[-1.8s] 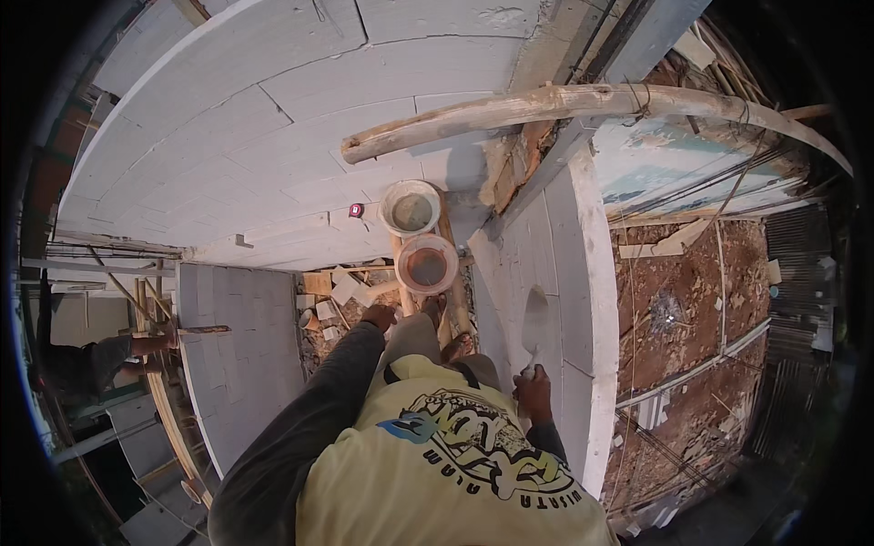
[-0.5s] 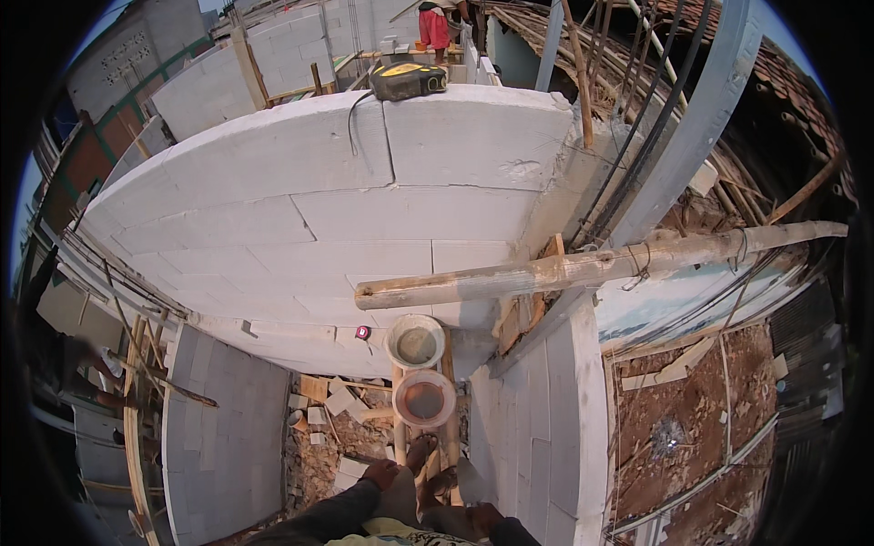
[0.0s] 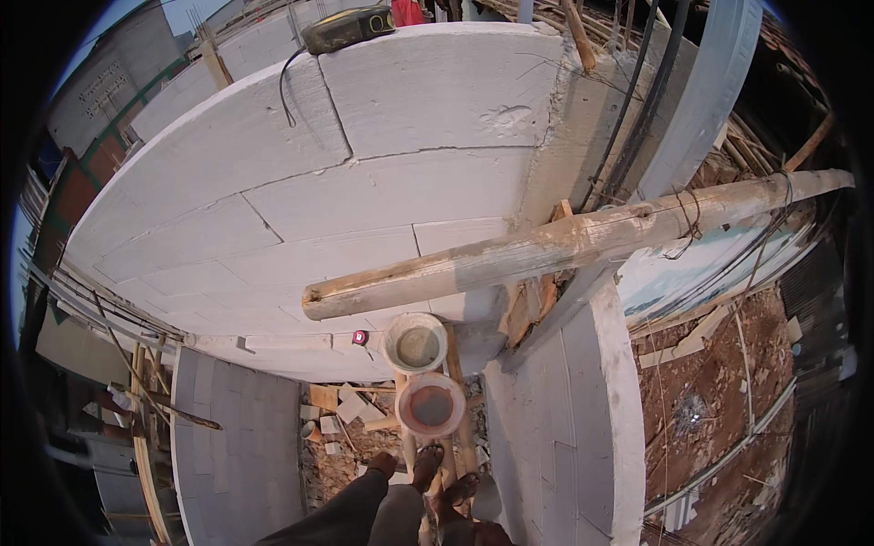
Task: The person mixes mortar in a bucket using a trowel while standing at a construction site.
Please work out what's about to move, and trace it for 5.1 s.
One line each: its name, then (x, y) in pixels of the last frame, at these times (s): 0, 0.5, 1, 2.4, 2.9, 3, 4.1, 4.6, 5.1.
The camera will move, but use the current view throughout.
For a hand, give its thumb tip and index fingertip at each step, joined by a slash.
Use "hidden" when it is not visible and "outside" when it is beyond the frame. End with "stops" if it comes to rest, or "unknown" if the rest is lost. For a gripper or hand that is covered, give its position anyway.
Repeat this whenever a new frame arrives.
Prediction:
steel trowel with wooden handle: (488, 508) (480, 441) (482, 427) (471, 461) (502, 485) (509, 484) (445, 475) (452, 470) (468, 469)
grey-crusted mortar bucket: (415, 343) (415, 343) (415, 343) (420, 346) (438, 448) (445, 466) stops
left hand: (400, 462)/(393, 463) (416, 398)/(396, 399) (415, 414)/(416, 419) (385, 327)/(394, 326) (419, 441)/(428, 444) (433, 460)/(440, 462) (411, 472)/(406, 472) (410, 470)/(407, 470) (417, 469)/(412, 466)
right hand: (478, 516)/(476, 517) (468, 453)/(470, 453) (469, 447)/(472, 443) (453, 481)/(455, 479) (486, 505)/(489, 500) (488, 507)/(492, 500) (451, 497)/(457, 494) (447, 485)/(451, 486) (457, 485)/(461, 485)

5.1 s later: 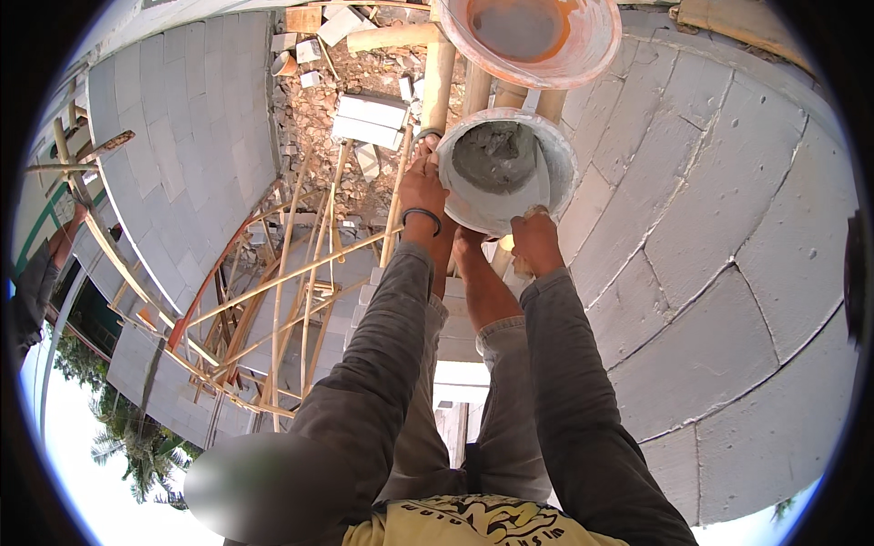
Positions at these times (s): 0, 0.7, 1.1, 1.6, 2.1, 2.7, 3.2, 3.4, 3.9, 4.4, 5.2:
steel trowel with wooden handle: (541, 195) (519, 185) (528, 169) (519, 171) (519, 171) (480, 198) (494, 205) (494, 202) (536, 198) (530, 203) (520, 196)
grey-crusted mortar bucket: (505, 169) (503, 170) (505, 167) (493, 174) (507, 167) (479, 178) (498, 165) (499, 167) (531, 171) (504, 169) (495, 169)
left hand: (445, 167)/(434, 156) (439, 161)/(431, 161) (448, 162)/(435, 151) (434, 163)/(433, 161) (449, 159)/(441, 152) (416, 172)/(414, 172) (431, 166)/(424, 163) (436, 165)/(428, 162) (478, 172)/(474, 171) (438, 159)/(437, 161) (431, 165)/(425, 162)
right hand: (513, 221)/(516, 220) (498, 205)/(498, 207) (509, 196)/(511, 201) (509, 212)/(517, 202) (508, 198)/(507, 195) (469, 231)/(473, 235) (485, 218)/(483, 223) (480, 214)/(478, 224) (510, 231)/(516, 227) (506, 227)/(510, 231) (492, 222)/(500, 225)

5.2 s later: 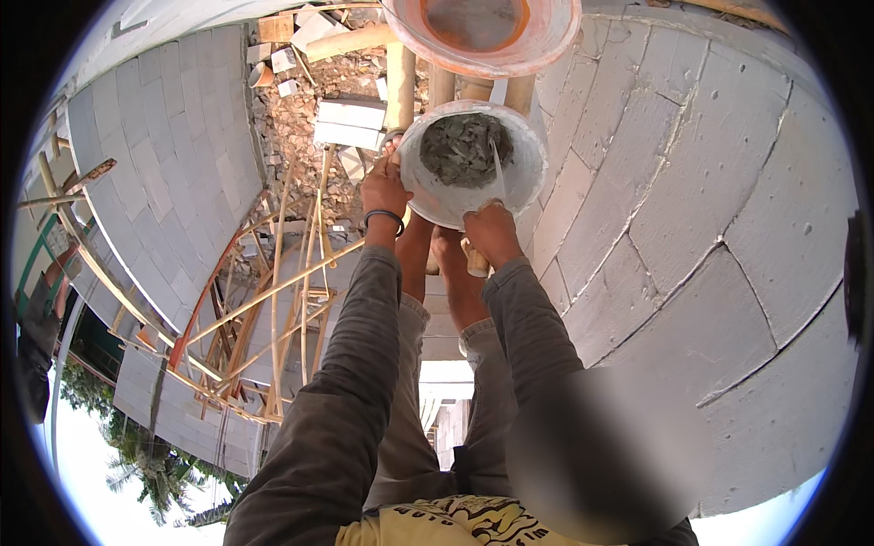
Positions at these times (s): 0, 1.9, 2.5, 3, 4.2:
steel trowel with wooden handle: (500, 187) (481, 173) (516, 172) (475, 211) (508, 205)
right hand: (472, 216)/(481, 218) (475, 221)/(485, 208) (502, 208)/(508, 211) (470, 209)/(466, 219) (493, 226)/(490, 238)

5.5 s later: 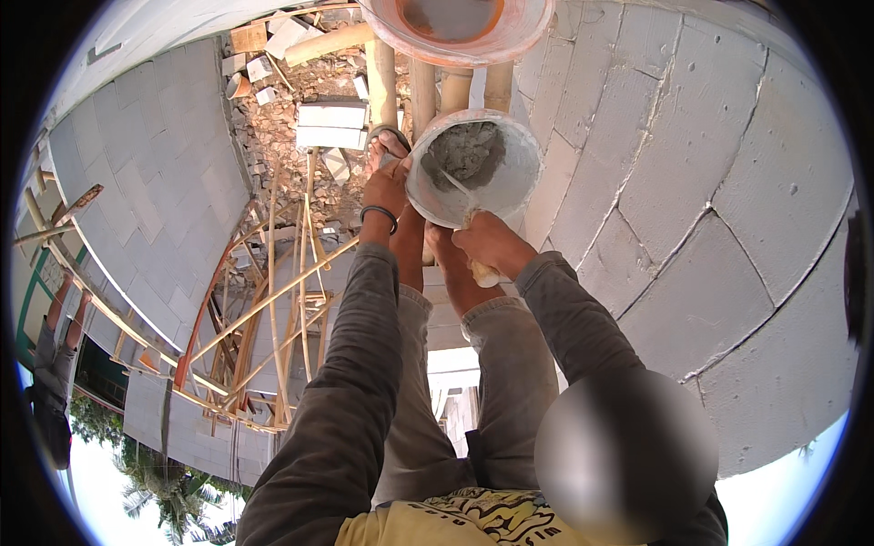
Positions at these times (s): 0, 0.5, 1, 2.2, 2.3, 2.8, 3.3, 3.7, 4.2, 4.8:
steel trowel with wooden handle: (466, 195) (506, 182) (480, 190) (491, 175) (463, 197) (489, 163) (476, 160) (512, 151) (482, 154) (490, 148)
grey-crusted mortar bucket: (472, 165) (459, 167) (465, 171) (484, 172) (467, 174) (471, 134) (476, 131) (464, 131) stops
left hand: (415, 160)/(415, 168) (406, 154)/(396, 143) (406, 155)/(393, 147) (419, 157)/(410, 151) (409, 160)/(401, 154) (404, 145)/(393, 142) (404, 142)/(391, 145) (402, 154)/(392, 161) stops
right hand: (463, 233)/(467, 230) (483, 212)/(483, 214) (475, 226)/(479, 223) (467, 217)/(475, 214) (454, 235)/(463, 230) (473, 214)/(479, 211) (461, 201)/(464, 197) (488, 189)/(495, 184) (480, 194)/(481, 198) (507, 158)/(519, 160)

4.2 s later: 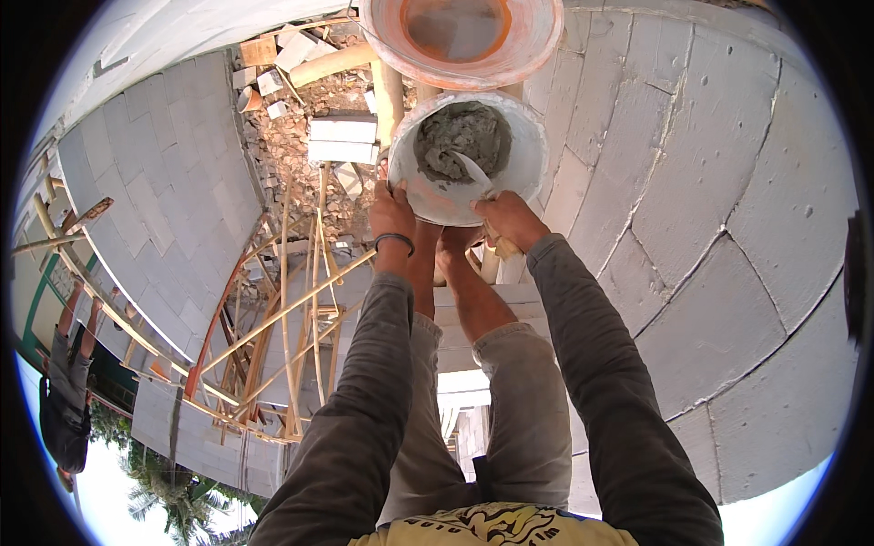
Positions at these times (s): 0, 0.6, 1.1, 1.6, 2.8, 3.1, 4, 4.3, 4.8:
steel trowel with wooden handle: (479, 179) (487, 173) (488, 184) (488, 184) (488, 184) (488, 184) (488, 184) (488, 184) (525, 160)
orange water bucket: (460, 29) (460, 29) (468, 10) (553, 9) (579, 144) (582, 143) outside outside outside
grey-crusted mortar bucket: (467, 154) (464, 156) (473, 155) (471, 152) (461, 155) (459, 156) (473, 152) (474, 153) (498, 132)
left hand: (403, 182)/(392, 190) (404, 180)/(391, 184) (406, 180)/(394, 183) (408, 181)/(392, 181) (412, 178)/(391, 170) (413, 181)/(394, 174) (411, 186)/(394, 177) (418, 187)/(403, 183) (429, 176)/(418, 168)
right hand: (478, 220)/(480, 224) (504, 183)/(517, 184) (535, 46)/(528, 40) (609, 96)/(615, 73) (639, 212)/(638, 194) (640, 212)/(640, 194) (533, 11)/(531, 6) (521, 12)/(530, 7) (508, 220)/(517, 188)

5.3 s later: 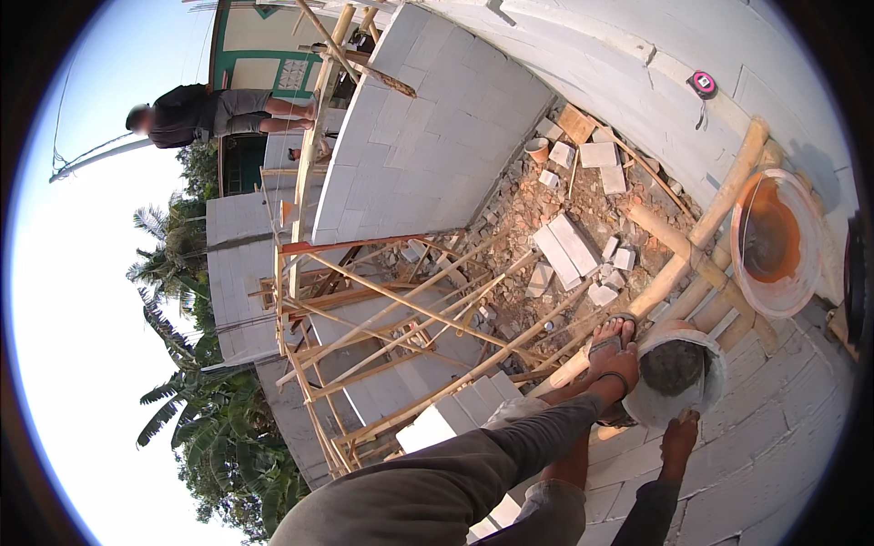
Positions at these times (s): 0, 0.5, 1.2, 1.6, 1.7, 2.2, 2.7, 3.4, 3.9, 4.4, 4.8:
steel trowel with wooden handle: (702, 393) (665, 409) (668, 411) (662, 414) (659, 414) (670, 390) (687, 404) (688, 388) (666, 399) (655, 404) (676, 380)
grey-crusted mortar bucket: (675, 375) (677, 380) (693, 388) (677, 380) (676, 379) (675, 380) (668, 374) (671, 378) stops
left hand: (631, 348)/(630, 335) (638, 369)/(634, 359) (657, 379)/(654, 370) (634, 360)/(632, 340) (633, 360)/(631, 337) (632, 359)/(628, 333) (627, 352)/(623, 328) (632, 359)/(631, 328) (635, 365)/(632, 343) stops
right hand: (673, 423)/(685, 414) (639, 432)/(650, 428) (664, 421)/(660, 426) (655, 418)/(651, 421) (654, 417)/(650, 419) (641, 411)/(652, 407) (664, 419)/(668, 423) (659, 418)/(665, 420) (639, 416)/(642, 416) (640, 409)/(635, 412) (688, 393)/(675, 386)

